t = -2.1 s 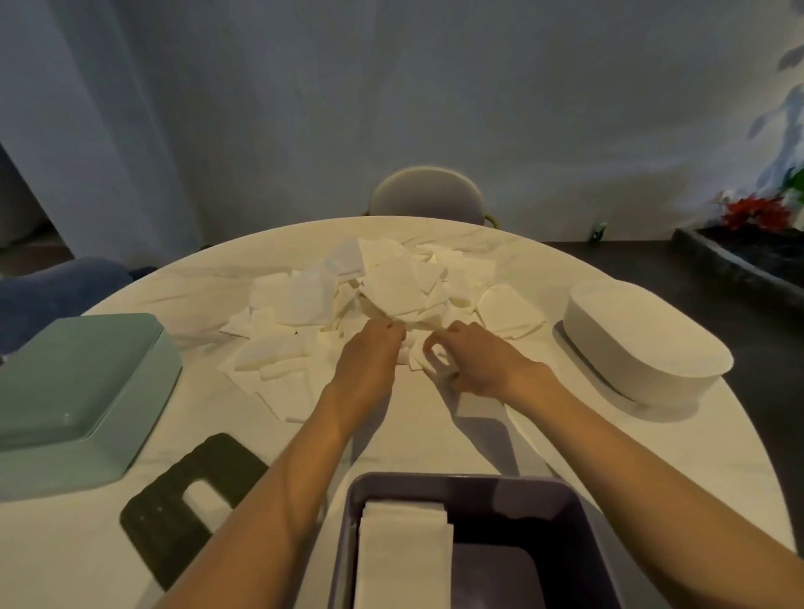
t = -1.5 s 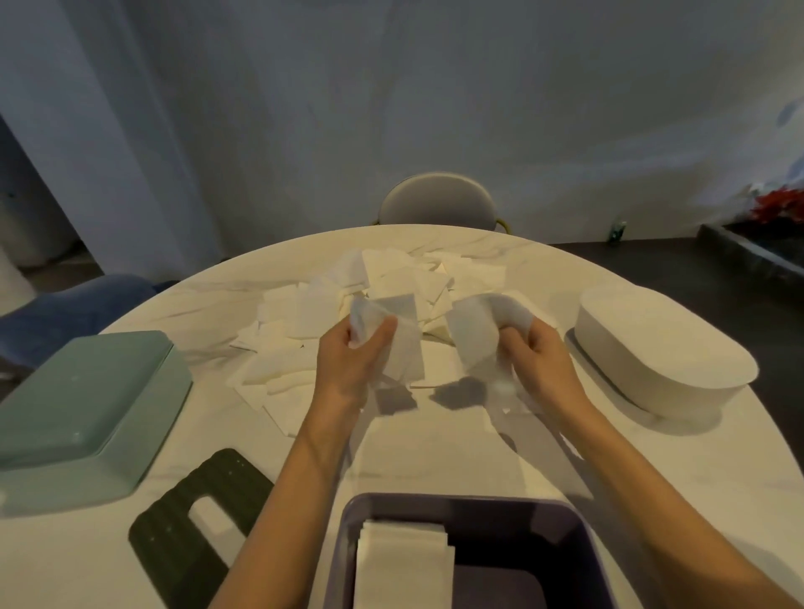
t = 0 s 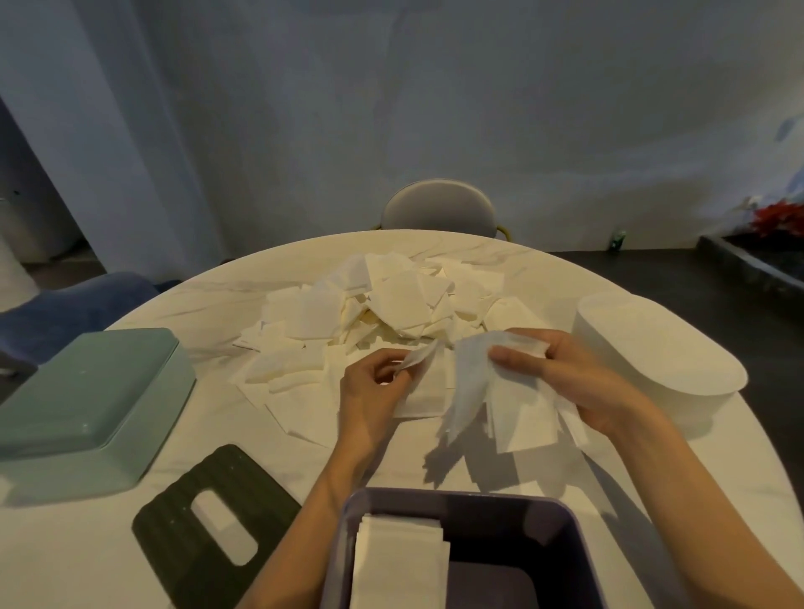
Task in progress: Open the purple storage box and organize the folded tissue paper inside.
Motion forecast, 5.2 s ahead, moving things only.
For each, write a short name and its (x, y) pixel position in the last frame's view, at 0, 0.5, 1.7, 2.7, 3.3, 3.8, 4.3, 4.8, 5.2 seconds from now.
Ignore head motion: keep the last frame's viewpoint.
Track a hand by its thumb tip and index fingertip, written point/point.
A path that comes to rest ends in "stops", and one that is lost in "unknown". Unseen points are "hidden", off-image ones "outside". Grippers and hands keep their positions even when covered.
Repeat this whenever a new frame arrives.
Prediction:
stack of folded white tissues: (423, 374) (446, 391) (448, 416) (447, 422) (452, 413) (418, 390) (337, 366) (347, 368) (386, 359)
left hand: (418, 357)/(419, 350) (421, 356)/(439, 356) (420, 351)/(467, 366) (430, 354)/(490, 391) (436, 355)/(469, 360) (427, 351)/(444, 359) (313, 325)/(337, 320) (335, 328)/(360, 331) (427, 377)/(417, 352)
right hand: (497, 346)/(486, 332) (468, 360)/(464, 356) (446, 375)/(451, 368) (450, 377)/(454, 375) (462, 358)/(441, 324) (457, 354)/(447, 326) (381, 383)/(379, 364) (440, 341)/(431, 339) (459, 343)/(450, 335)

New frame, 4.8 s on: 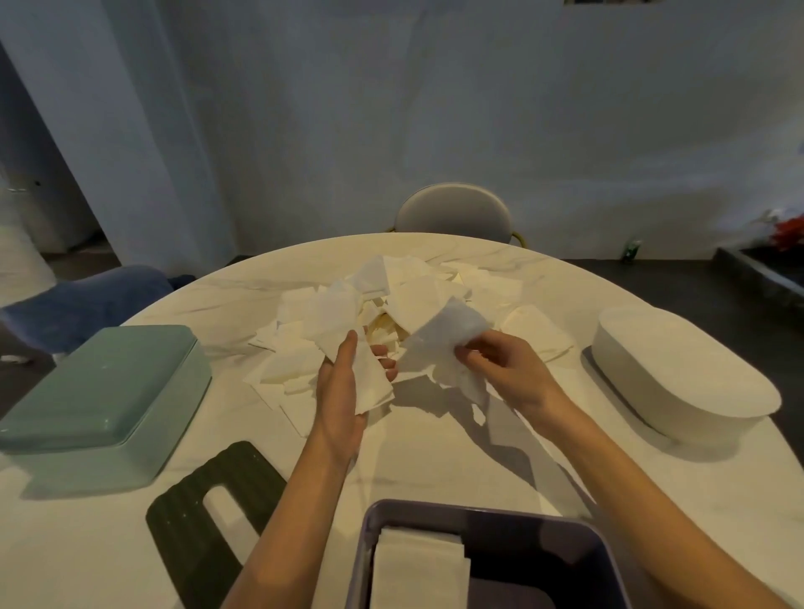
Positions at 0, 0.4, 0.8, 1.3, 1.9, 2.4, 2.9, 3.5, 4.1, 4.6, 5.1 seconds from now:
stack of folded white tissues: (364, 373) (405, 366) (403, 370) (408, 383) (419, 393) (437, 406) (432, 409) (458, 433) (424, 401) (431, 412) (435, 402)
left hand: (354, 332)/(378, 335) (447, 386)/(437, 360) (413, 365)/(405, 345) (433, 357)/(423, 344) (420, 342)/(453, 352) (450, 377)/(464, 380) (444, 358)/(476, 369) (488, 392)/(504, 411) (446, 377)/(452, 379) (421, 346)/(462, 370) (457, 370)/(470, 375)
right hand: (460, 349)/(451, 347) (481, 352)/(471, 344) (514, 329)/(498, 331) (477, 353)/(478, 353) (477, 364)/(471, 352) (456, 388)/(469, 378) (471, 421)/(458, 378) (479, 377)/(471, 338) (523, 422)/(515, 391) (480, 375)/(470, 362) (504, 335)/(536, 316)

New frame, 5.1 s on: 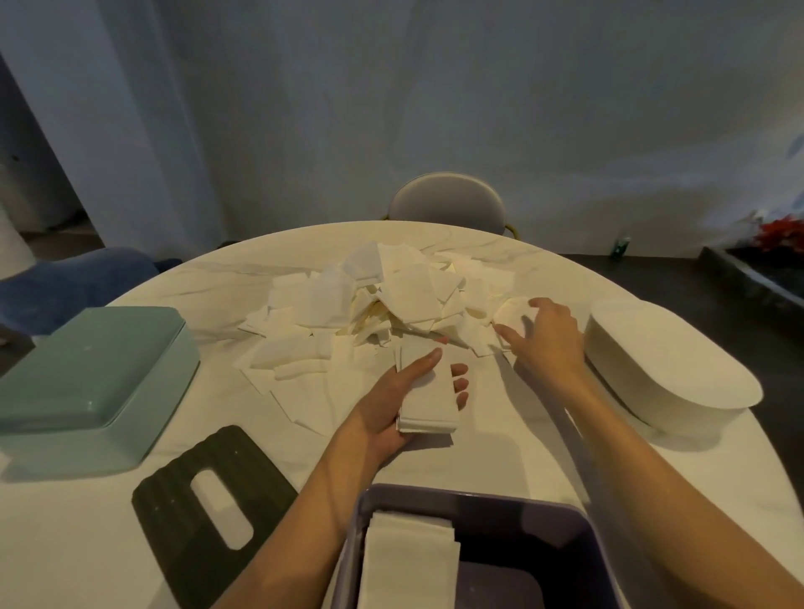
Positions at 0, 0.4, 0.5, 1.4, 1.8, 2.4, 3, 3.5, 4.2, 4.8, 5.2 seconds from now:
stack of folded white tissues: (427, 389) (423, 382) (422, 383) (440, 401) (424, 385) (379, 358) (411, 341) (433, 377) (451, 405) (458, 422) (458, 429)
left hand: (450, 358)/(462, 363) (442, 354)/(451, 358) (440, 352)/(449, 356) (444, 352)/(472, 359) (436, 364)/(454, 354) (394, 353)/(406, 330) (450, 356)/(429, 299) (471, 373)/(450, 335) (434, 334)/(486, 366) (485, 423)/(496, 396) (489, 433)/(503, 413)
right hand: (496, 324)/(529, 307) (498, 332)/(531, 301) (505, 318)/(534, 297) (439, 355)/(444, 331) (494, 341)/(490, 328) (506, 321)/(498, 293) (518, 331)/(511, 311) (502, 328)/(483, 324) (457, 367)/(458, 358) (476, 354)/(473, 350) (482, 335)/(478, 330)

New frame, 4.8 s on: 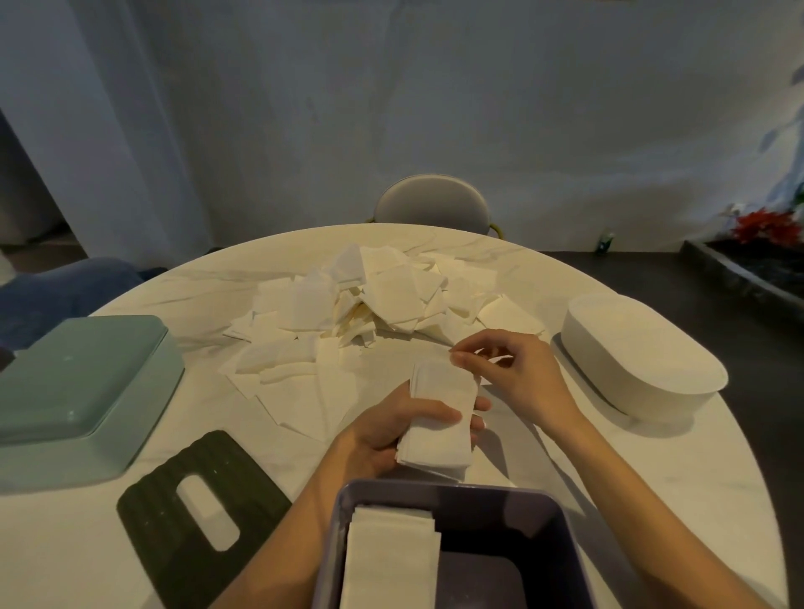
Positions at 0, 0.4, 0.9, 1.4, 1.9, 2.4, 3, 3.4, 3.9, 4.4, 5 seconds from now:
stack of folded white tissues: (440, 418) (440, 425) (430, 409) (436, 409) (437, 418) (433, 425) (433, 376) (430, 377) (424, 373) (422, 369) (500, 533)
left hand: (464, 417)/(476, 391) (469, 428)/(483, 408) (438, 348)/(469, 367) (422, 340)/(466, 365) (428, 343)/(479, 390) (467, 385)/(475, 386) (414, 338)/(417, 336) (394, 340)/(410, 339) (414, 382)/(408, 350) (408, 383)/(397, 354) (492, 574)/(437, 510)
right hand: (455, 351)/(452, 347) (460, 332)/(457, 327) (451, 333)/(442, 331) (433, 371)/(444, 348) (442, 374)/(448, 366) (445, 389)/(435, 355) (440, 388)/(456, 331) (424, 388)/(442, 318) (452, 379)/(452, 345) (458, 377)/(454, 353) (510, 480)/(498, 462)

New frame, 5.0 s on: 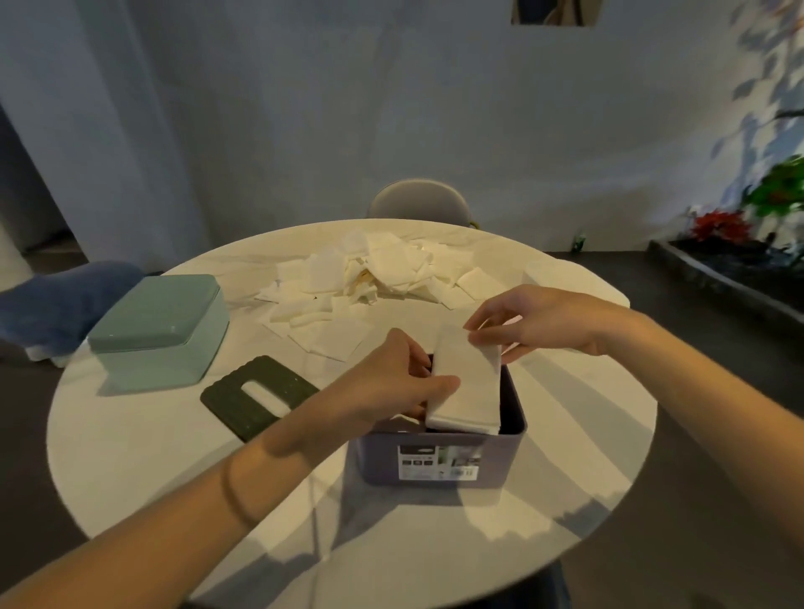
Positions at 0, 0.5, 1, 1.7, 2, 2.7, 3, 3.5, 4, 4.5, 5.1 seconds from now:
stack of folded white tissues: (466, 380) (474, 402) (462, 414) (473, 418) stops
loose bunch of white tissues: (322, 329) (322, 329) (322, 329) (322, 329) (323, 322) (299, 301) (329, 243) (393, 300) (409, 299) stops
left hand: (458, 380)/(426, 359) (449, 411)/(446, 417) (444, 394)/(443, 401) (357, 300)/(360, 304) (278, 299)/(287, 296) (261, 290)/(270, 287) (287, 278)/(285, 281) (389, 313)/(371, 305) (414, 318)/(408, 298) (419, 324)/(399, 308) (400, 317)/(407, 305)
right hand: (468, 335)/(463, 334) (466, 370)/(467, 359) (458, 396)/(460, 391) (405, 319)/(399, 306) (351, 357)/(310, 314) (313, 315)/(296, 301) (353, 256)/(351, 249) (400, 309)/(414, 296) (439, 308)/(432, 303) (463, 270)/(460, 266) (451, 280)/(446, 276)

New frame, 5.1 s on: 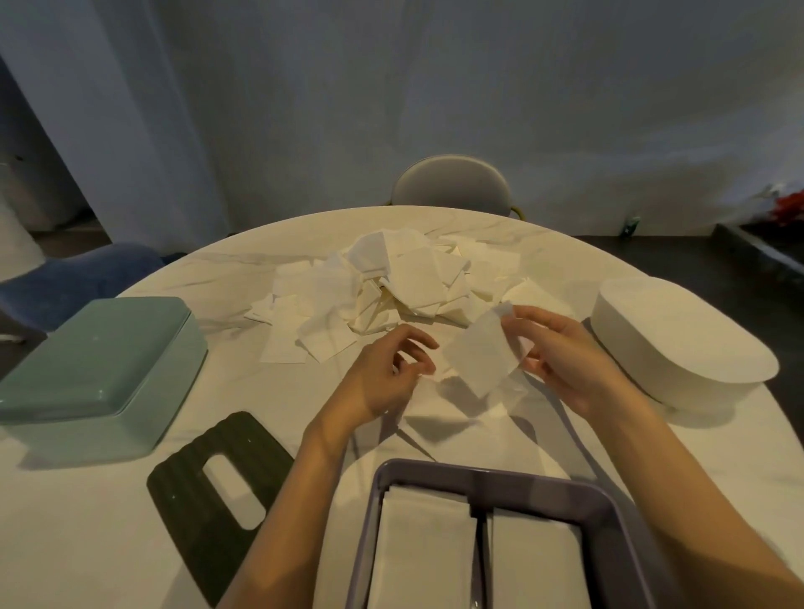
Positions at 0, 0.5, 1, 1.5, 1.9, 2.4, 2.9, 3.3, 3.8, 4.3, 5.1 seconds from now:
loose bunch of white tissues: (452, 421) (452, 421) (452, 421) (452, 421) (452, 421) (452, 421) (452, 421) (452, 421) (452, 421) (452, 421) (434, 407)
few folded white tissues: hidden hidden hidden (444, 394) (448, 390) (453, 348) (456, 365) (465, 384) (451, 378) (420, 372) (352, 349)
left hand: (426, 363)/(436, 347) (442, 429)/(432, 362) (439, 397)/(434, 371) (430, 364)/(424, 365) (424, 390)/(421, 364) (381, 306)/(411, 337) (425, 321)/(462, 330) (461, 350)/(484, 356) (423, 319)/(500, 350) (438, 326)/(462, 337) (380, 326)/(381, 312)
right hand: (501, 316)/(493, 307) (491, 359)/(480, 351) (494, 331)/(484, 325) (442, 407)/(455, 367) (454, 400)/(458, 343) (474, 331)/(466, 311) (464, 344)/(467, 311) (486, 355)/(469, 313) (472, 315)/(472, 309) (459, 332)/(469, 323) (435, 421)/(450, 377)

